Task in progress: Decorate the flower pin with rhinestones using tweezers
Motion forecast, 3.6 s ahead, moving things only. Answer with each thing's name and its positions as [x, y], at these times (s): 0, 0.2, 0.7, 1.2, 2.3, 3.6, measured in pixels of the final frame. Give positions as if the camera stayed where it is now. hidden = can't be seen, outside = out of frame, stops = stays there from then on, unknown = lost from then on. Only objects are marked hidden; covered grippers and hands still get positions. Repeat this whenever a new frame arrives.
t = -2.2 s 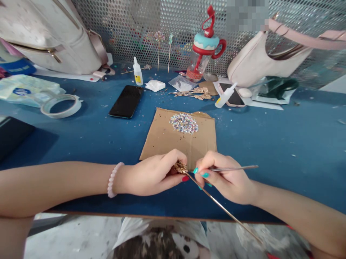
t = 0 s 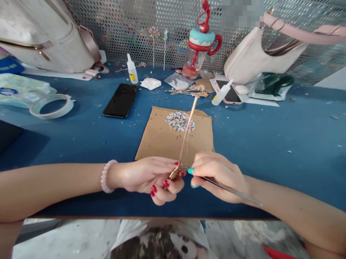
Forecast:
metal tweezers: [222, 186] [223, 186] [223, 185] [222, 186] [222, 186] [220, 177]

